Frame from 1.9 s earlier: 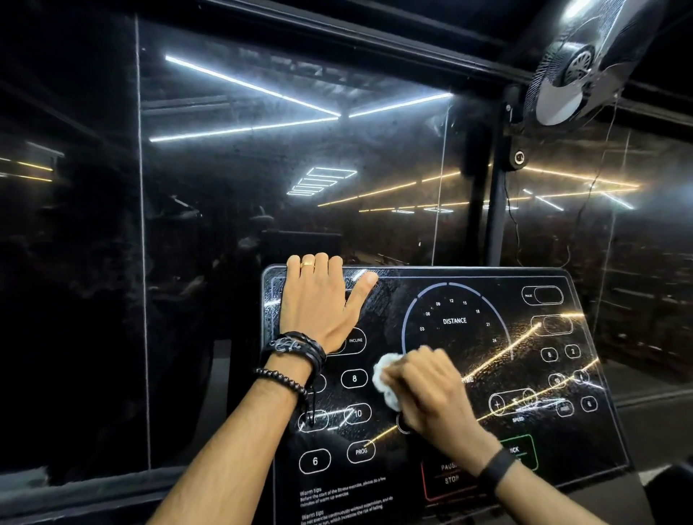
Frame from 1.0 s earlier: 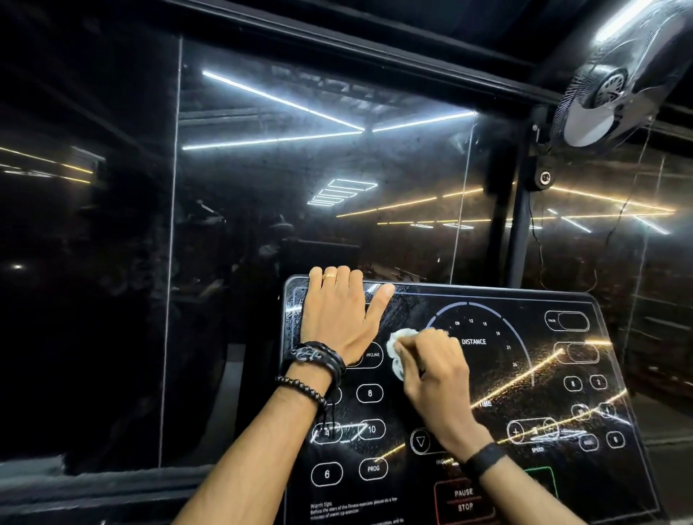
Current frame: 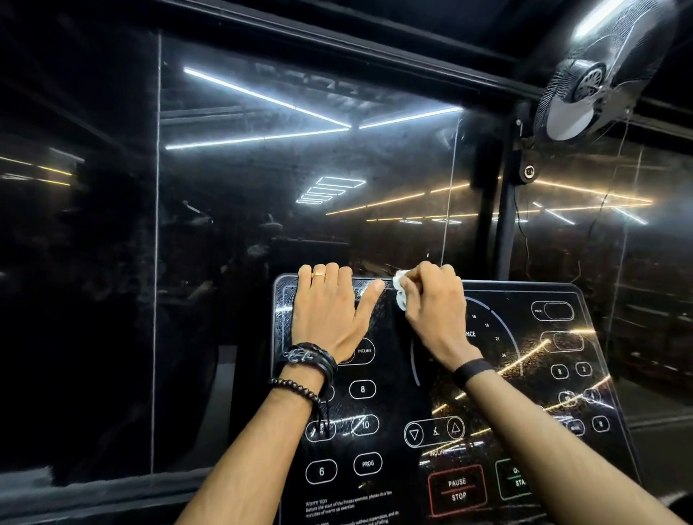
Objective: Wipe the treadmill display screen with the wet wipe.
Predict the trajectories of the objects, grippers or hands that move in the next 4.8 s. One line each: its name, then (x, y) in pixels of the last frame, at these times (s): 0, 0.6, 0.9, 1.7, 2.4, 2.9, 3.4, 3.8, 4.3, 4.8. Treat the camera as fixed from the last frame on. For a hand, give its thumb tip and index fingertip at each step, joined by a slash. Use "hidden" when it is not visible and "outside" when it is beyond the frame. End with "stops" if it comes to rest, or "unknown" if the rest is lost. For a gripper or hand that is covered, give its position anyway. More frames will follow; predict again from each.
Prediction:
white wet wipe: (402, 288) (403, 296) (399, 306) (413, 295) (409, 330) (404, 361) (423, 391) (438, 389) (444, 391) (442, 359)
left hand: (374, 279)/(344, 293) (376, 280)/(345, 292) (378, 281)/(344, 294) (410, 280)/(370, 296) (398, 285)/(365, 292) (396, 285)/(363, 290) (394, 287)/(364, 281) (395, 283)/(363, 282) (453, 294)/(396, 295) (429, 282)/(395, 286)
right hand: (404, 279)/(408, 288) (408, 285)/(414, 296) (405, 294)/(413, 302) (416, 285)/(421, 291) (410, 323)/(417, 329) (411, 348)/(419, 361) (430, 374)/(439, 391) (440, 377)/(451, 391) (452, 373)/(463, 386) (447, 349)/(454, 359)

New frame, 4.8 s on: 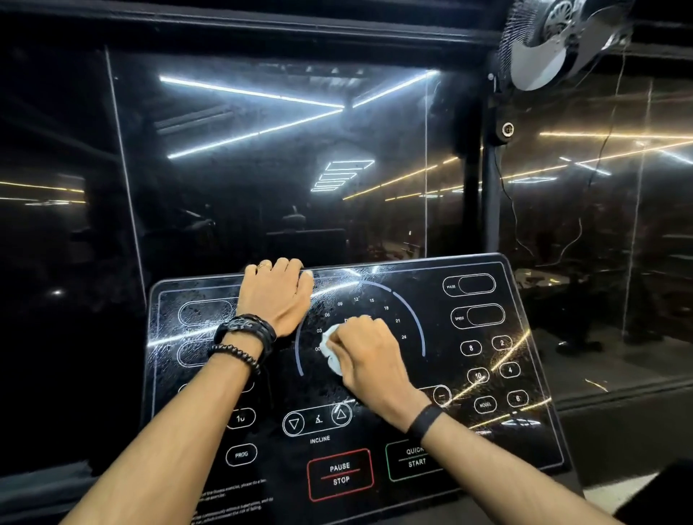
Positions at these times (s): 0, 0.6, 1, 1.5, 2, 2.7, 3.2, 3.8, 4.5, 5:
white wet wipe: (330, 347) (332, 322) (317, 326) (333, 272) (355, 298) (372, 325) (380, 367) (404, 370) (396, 340) (392, 319)
left hand: (307, 272)/(296, 277) (297, 273)/(296, 272) (297, 276)/(296, 270) (298, 275)/(296, 263) (331, 270)/(322, 277) (336, 271)/(325, 273) (339, 272)/(322, 279) (376, 273)/(338, 276) (375, 272)/(341, 277) (364, 268)/(340, 278)
right hand: (336, 336)/(343, 346) (340, 315)/(346, 322) (322, 318)/(326, 323) (335, 264)/(341, 270) (360, 295)/(364, 299) (376, 324)/(379, 331) (386, 362)/(390, 370) (408, 362)/(414, 372) (403, 323)/(409, 331) (395, 307)/(402, 316)

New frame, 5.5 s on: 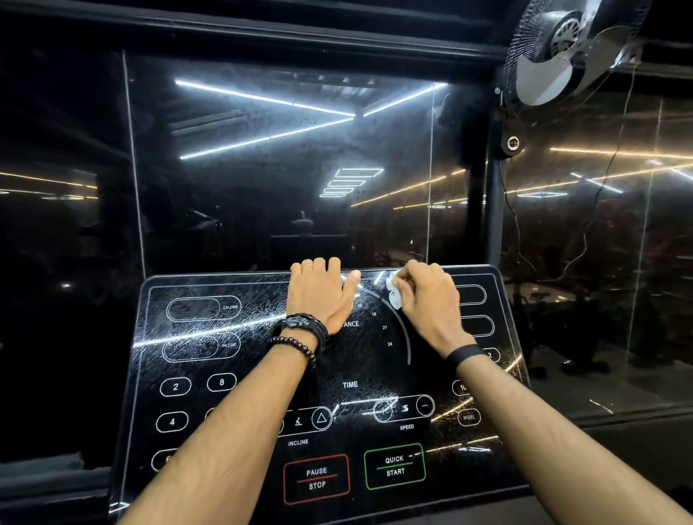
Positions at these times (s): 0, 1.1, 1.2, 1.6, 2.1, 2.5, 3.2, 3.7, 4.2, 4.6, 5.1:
white wet wipe: (393, 289) (416, 305) (413, 312) (420, 305) (425, 320) (432, 346) (464, 368) (455, 366) (442, 331) (464, 283) (462, 286)
left hand: (352, 274)/(331, 279) (375, 278)/(339, 283) (378, 279)/(341, 281) (380, 279)/(341, 281) (380, 278)/(341, 283) (380, 276)/(340, 283) (395, 272)/(349, 277) (411, 269)/(360, 293) (416, 275)/(369, 281) (420, 274)/(375, 288) (422, 274)/(375, 287)
right hand: (396, 283)/(401, 288) (418, 298)/(424, 305) (413, 308)/(421, 316) (423, 295)/(429, 301) (420, 316)/(420, 324) (430, 343)/(431, 350) (474, 360)/(470, 370) (460, 357)/(461, 367) (454, 319)/(455, 330) (467, 277)/(467, 285) (472, 283)/(474, 289)

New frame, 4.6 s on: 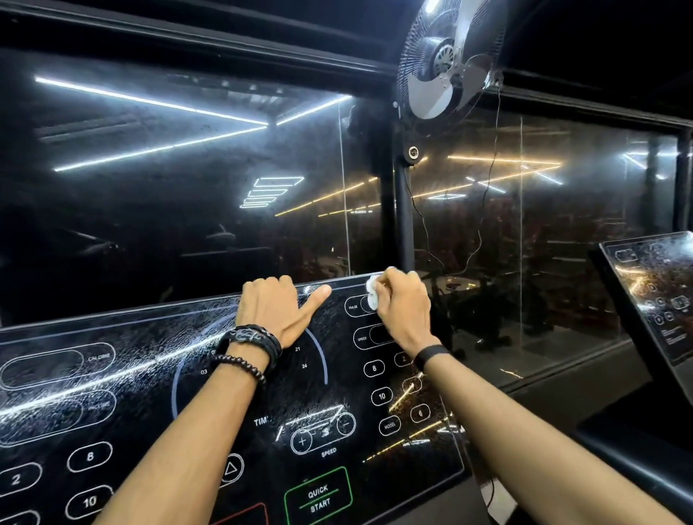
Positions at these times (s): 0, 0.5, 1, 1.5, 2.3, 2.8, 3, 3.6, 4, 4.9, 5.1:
white wet wipe: (374, 291) (373, 293) (386, 327) (398, 361) (436, 417) (456, 478) (429, 493) (432, 466) (418, 454) (385, 420) (359, 436)
left hand: (328, 288)/(284, 307) (329, 288)/(285, 306) (325, 295)/(284, 301) (329, 300)/(286, 295) (335, 304)/(289, 295) (336, 305)/(287, 298) (337, 306)/(287, 298) (336, 307)/(286, 292) (333, 306)/(289, 287) (274, 309)/(230, 294) (268, 308)/(231, 296)
right hand: (375, 285)/(377, 292) (382, 290)/(384, 296) (397, 318)/(399, 327) (408, 355)/(406, 362) (441, 403)/(439, 418) (460, 469)/(456, 478) (434, 493)/(432, 504) (429, 457)/(428, 464) (416, 445)/(414, 449) (387, 416)/(385, 418) (362, 438)/(359, 439)

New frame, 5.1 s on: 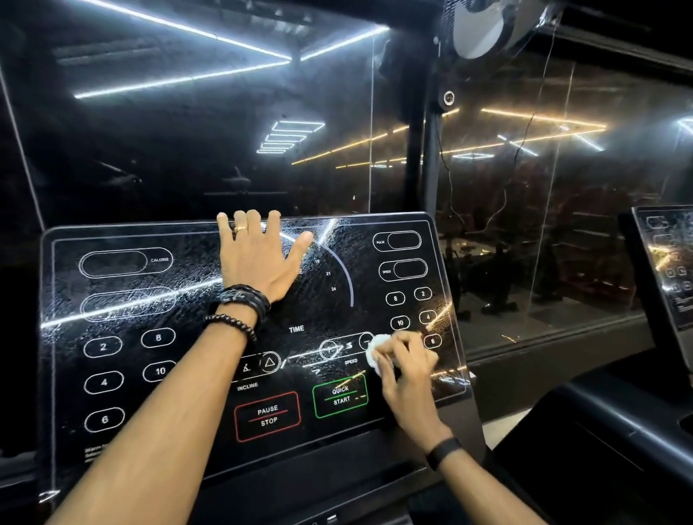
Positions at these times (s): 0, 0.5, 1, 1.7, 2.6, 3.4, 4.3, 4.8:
white wet wipe: (378, 352) (354, 349) (346, 364) (359, 339) (392, 378) (347, 428) (339, 394) (317, 420)
right hand: (380, 354)/(378, 353) (365, 354)/(360, 355) (350, 368)/(349, 368) (360, 338)/(358, 339) (396, 377)/(395, 378) (352, 427)/(350, 430) (344, 404)/(342, 407) (325, 419)/(322, 424)

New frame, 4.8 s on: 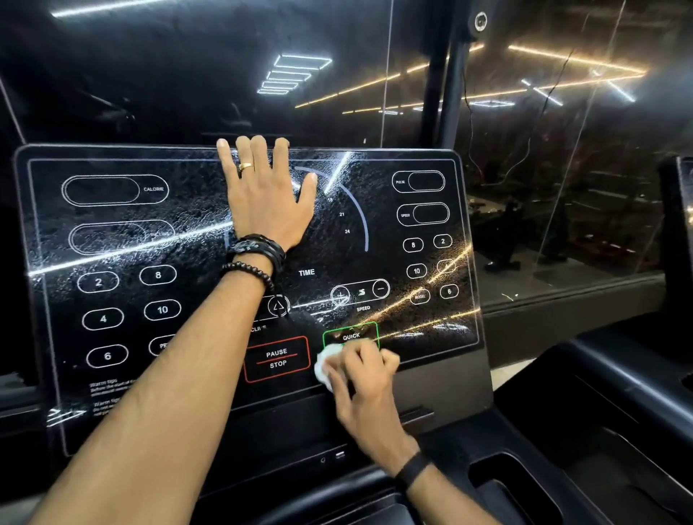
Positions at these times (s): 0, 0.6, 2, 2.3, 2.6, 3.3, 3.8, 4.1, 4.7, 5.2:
white wet wipe: (327, 365) (339, 374) (333, 362) (285, 373) (310, 321) (259, 364) (256, 370) (219, 346) (271, 382) (243, 381)
left hand: (307, 174)/(275, 150) (259, 166)/(224, 147) (116, 347)/(55, 304) (117, 346)/(56, 306) (111, 345)/(52, 308) (113, 348)/(45, 308) (114, 348)/(47, 309) (111, 349)/(43, 310) stops
right hand: (334, 364)/(332, 369) (343, 370)/(342, 374) (337, 357)/(337, 359) (299, 381)/(292, 383) (314, 311)/(312, 317) (269, 350)/(267, 353) (258, 371)/(255, 373) (230, 353)/(223, 353) (271, 376)/(268, 377) (244, 381)/(241, 381)

